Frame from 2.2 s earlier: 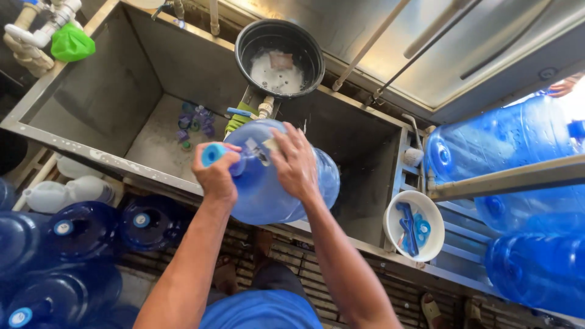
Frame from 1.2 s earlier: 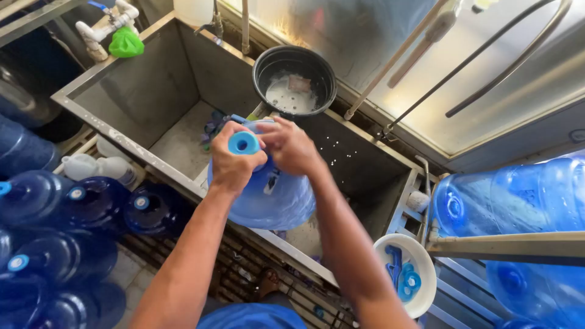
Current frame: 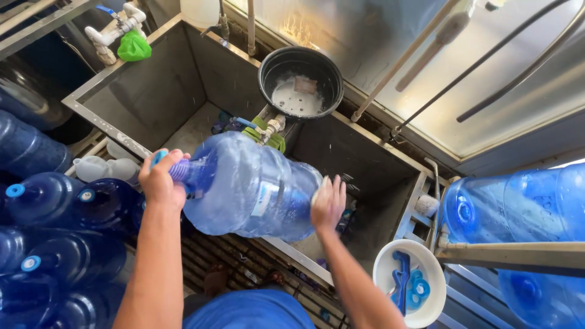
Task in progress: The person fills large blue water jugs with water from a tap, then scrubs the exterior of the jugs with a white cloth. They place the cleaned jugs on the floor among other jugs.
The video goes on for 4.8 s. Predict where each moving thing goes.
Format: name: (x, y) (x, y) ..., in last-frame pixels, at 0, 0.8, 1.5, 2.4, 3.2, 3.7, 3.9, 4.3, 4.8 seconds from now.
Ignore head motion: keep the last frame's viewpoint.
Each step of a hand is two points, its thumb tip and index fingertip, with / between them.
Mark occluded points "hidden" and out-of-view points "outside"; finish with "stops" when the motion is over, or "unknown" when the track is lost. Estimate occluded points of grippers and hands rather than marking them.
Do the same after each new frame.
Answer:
large blue water jug: (251, 187) (246, 194) (250, 194) (286, 188) (335, 193) (343, 195) stops
white scrubbing cloth: (322, 189) (320, 211) (316, 208) (307, 237) (280, 303) outside outside outside outside
left hand: (186, 155)/(166, 151) (174, 155)/(155, 155) (177, 153)/(159, 159) (283, 171)/(279, 151) (339, 192)/(347, 183) (351, 245)/(354, 239) (359, 284)/(365, 280) outside outside
right hand: (317, 188)/(320, 176) (308, 200)/(317, 191) (304, 200)/(315, 190) (309, 235)/(303, 236) (294, 304)/(292, 293) outside/(326, 328) outside outside outside

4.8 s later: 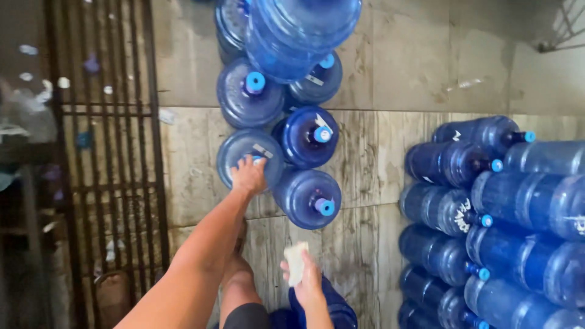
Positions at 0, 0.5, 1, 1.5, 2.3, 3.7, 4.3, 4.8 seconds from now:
large blue water jug: (250, 160) (227, 178) outside hidden outside outside hidden outside
white scrubbing cloth: (295, 262) (302, 252) (228, 245) outside hidden hidden hidden hidden
left hand: (260, 178)/(265, 161) (220, 195)/(212, 176) unknown
right hand: (303, 250)/(297, 244) (310, 242)/(301, 239) (230, 228)/(227, 223) outside unknown

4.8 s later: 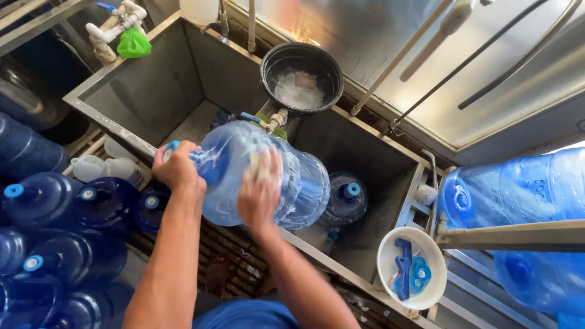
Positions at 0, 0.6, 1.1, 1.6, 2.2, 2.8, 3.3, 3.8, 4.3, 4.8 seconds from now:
large blue water jug: (261, 178) (266, 169) (273, 162) (260, 174) (243, 171) (252, 173) (243, 172) (237, 162) (243, 165) (261, 167)
white scrubbing cloth: (259, 163) (274, 176) (273, 153) (313, 153) (310, 159) (305, 192) (310, 187) (312, 157) (284, 127) (252, 132)
left hand: (197, 145)/(172, 143) (217, 128)/(201, 116) (266, 121)/(261, 110) (226, 149)/(215, 135) (167, 136)/(156, 131) (162, 135)/(153, 133) (151, 129)/(137, 126) (160, 135)/(149, 118) (177, 143)/(159, 129) (204, 123)/(185, 121)
right hand: (250, 167)/(267, 147) (265, 177)/(262, 163) (268, 171)/(273, 145) (317, 157)/(315, 148) (305, 161)/(308, 146) (292, 196)/(306, 177) (294, 187)/(302, 170) (303, 156)/(304, 146) (283, 141)/(276, 128) (240, 147)/(238, 126)

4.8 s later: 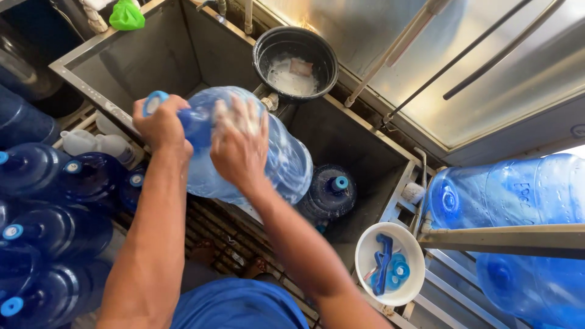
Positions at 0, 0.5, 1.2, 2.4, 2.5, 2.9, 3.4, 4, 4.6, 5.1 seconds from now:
large blue water jug: (245, 151) (239, 159) (224, 147) (290, 160) (303, 165) (289, 177) (290, 159) (302, 157) stops
white scrubbing cloth: (236, 114) (317, 180) (303, 147) (343, 219) (354, 229) (331, 270) (301, 284) (292, 319) outside outside
left hand: (187, 101)/(168, 98) (164, 120)/(148, 113) (146, 108)/(146, 87) (309, 115)/(311, 92) (330, 131)/(334, 115) (317, 176)/(327, 172) (307, 157)/(311, 146) (320, 216)/(318, 213) outside outside
right hand: (223, 128)/(222, 107) (307, 175)/(317, 166) (302, 155)/(302, 142) (347, 214)/(341, 214) (357, 223)/(351, 223) (339, 266)/(332, 263) (315, 281)/(306, 278) (301, 316)/(302, 317) outside outside

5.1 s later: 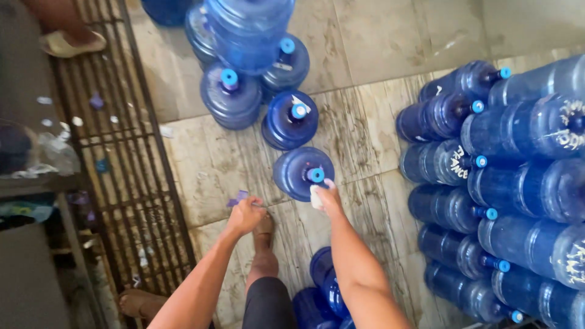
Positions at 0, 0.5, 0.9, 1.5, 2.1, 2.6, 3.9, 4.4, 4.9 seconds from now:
large violet-blue water jug: (303, 174) (300, 183) (213, 234) hidden hidden outside outside outside outside
white scrubbing cloth: (317, 196) (299, 208) (246, 271) outside hidden outside hidden hidden outside
left hand: (262, 211)/(262, 204) (249, 221)/(248, 216) (240, 259)/(224, 233) unknown
right hand: (313, 188)/(324, 180) (294, 202)/(297, 189) (227, 275)/(213, 249) outside unknown

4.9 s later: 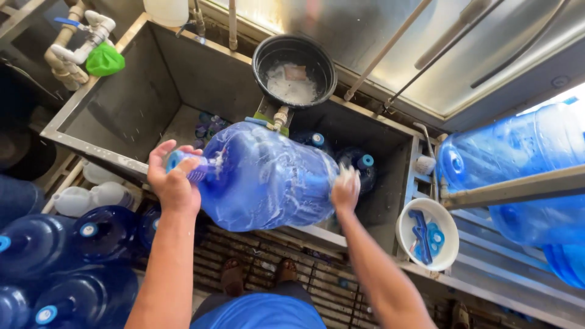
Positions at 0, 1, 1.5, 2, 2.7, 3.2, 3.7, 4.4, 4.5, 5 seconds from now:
large violet-blue water jug: (265, 178) (291, 170) (277, 181) (311, 167) (302, 172) (291, 169) (296, 166) (325, 170) (323, 172) (311, 184)
white scrubbing cloth: (345, 176) (297, 157) (343, 193) (306, 119) (297, 120) (284, 137) (313, 213) (331, 253) (328, 260) (324, 254)
left hand: (197, 159)/(174, 146) (236, 151)/(211, 147) (192, 153)/(169, 160) (285, 157)/(264, 140) (273, 162)/(249, 148) (245, 145)/(210, 143) (251, 141)/(233, 135) (343, 134)/(341, 127) (345, 131)/(343, 124) (323, 183)/(323, 172)
right hand: (337, 171)/(338, 165) (279, 171)/(288, 152) (336, 187)/(345, 177) (304, 134)/(295, 119) (301, 134)/(286, 127) (279, 145)/(279, 127) (308, 213)/(312, 213) (333, 251)/(331, 250) (331, 256)/(330, 256) (327, 252)/(323, 250)

